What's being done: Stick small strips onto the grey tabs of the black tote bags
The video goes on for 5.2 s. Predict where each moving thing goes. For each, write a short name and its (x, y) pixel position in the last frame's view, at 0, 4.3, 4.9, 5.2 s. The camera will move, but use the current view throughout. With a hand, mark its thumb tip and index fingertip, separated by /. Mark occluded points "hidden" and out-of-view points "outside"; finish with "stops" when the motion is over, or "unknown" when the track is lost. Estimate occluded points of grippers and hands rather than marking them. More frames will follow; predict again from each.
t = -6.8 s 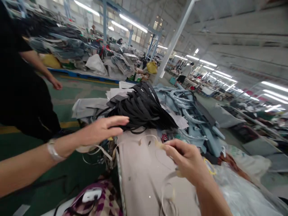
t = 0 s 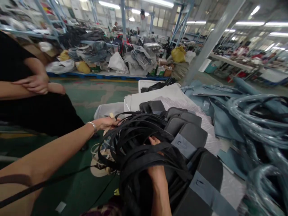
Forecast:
beige tape strip: hidden (110, 168) (98, 167) (100, 164)
bundle of black tote bag panels: (164, 147) (157, 142) stops
black tote bag panel with grey tabs: (203, 195) outside stops
right hand: (147, 145)/(147, 136) (105, 208)/(134, 161) (83, 181)/(90, 188) (102, 171)/(102, 183)

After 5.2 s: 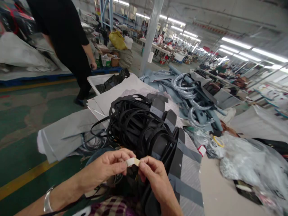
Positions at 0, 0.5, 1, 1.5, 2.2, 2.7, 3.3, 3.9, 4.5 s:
beige tape strip: (132, 162) (148, 173) (153, 185) (142, 182) (179, 177) (164, 156) (165, 154) (164, 165) (185, 186)
black tote bag panel with grey tabs: (180, 166) (180, 166) (180, 166) (180, 166) (180, 166) (180, 166) (180, 166) (183, 171) outside
left hand: (129, 165)/(125, 173) (143, 173)/(148, 180) (146, 182)/(152, 194) (137, 182)/(140, 176) (178, 174)/(178, 182) (167, 159)/(162, 163) (172, 158)/(163, 163) (164, 162)/(155, 170) (191, 189)/(171, 185)
right hand: (140, 162)/(139, 172) (158, 167)/(152, 162) (156, 189)/(152, 182) (147, 184)/(146, 178) (181, 179)/(179, 181) (186, 164)/(185, 167) (178, 161)/(183, 162) (168, 173)/(165, 171) outside

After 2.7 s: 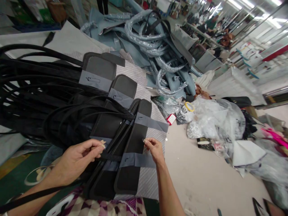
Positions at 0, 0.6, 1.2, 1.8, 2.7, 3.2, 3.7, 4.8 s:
beige tape strip: (103, 143) (99, 142) (87, 161) (110, 184) (111, 175) (103, 153) (88, 155) (107, 181)
black tote bag panel with grey tabs: (142, 145) (142, 145) (144, 147) (182, 171) (182, 171) (182, 171) (182, 171) hidden
black tote bag panel with grey tabs: hidden hidden hidden (133, 152) (133, 152) (133, 152) (133, 152) (185, 174)
left hand: (104, 147)/(103, 151) (103, 147)/(101, 153) (80, 160)/(72, 171) (108, 194)/(94, 186) (110, 176)/(106, 178) (105, 161)/(102, 169) (85, 162)/(85, 170) (103, 193)/(94, 186)
right hand: (145, 140)/(145, 143) (141, 137)/(148, 137) (116, 158)/(113, 156) (226, 196)/(228, 200) (117, 177)/(112, 181) (136, 146)/(137, 148) (137, 144)/(142, 144) (228, 199)/(225, 198)

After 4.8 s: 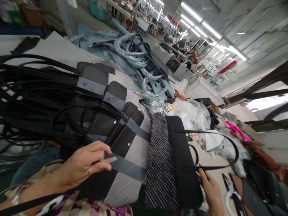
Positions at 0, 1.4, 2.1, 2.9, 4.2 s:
beige tape strip: (111, 160) (97, 152) (79, 157) (108, 159) (93, 154)
black tote bag panel with grey tabs: (172, 162) (162, 158) (162, 158) hidden hidden
black tote bag panel with grey tabs: (128, 151) (128, 151) (127, 150) (164, 160) (164, 160)
left hand: (109, 164)/(99, 167) (94, 152)/(94, 159) (77, 157)/(70, 168) (110, 166)/(95, 163) (89, 155)/(92, 158)
right hand: (201, 170)/(200, 171) (129, 142)/(129, 146) (93, 152)/(95, 147) (173, 164)/(174, 160) (124, 140)/(128, 141)

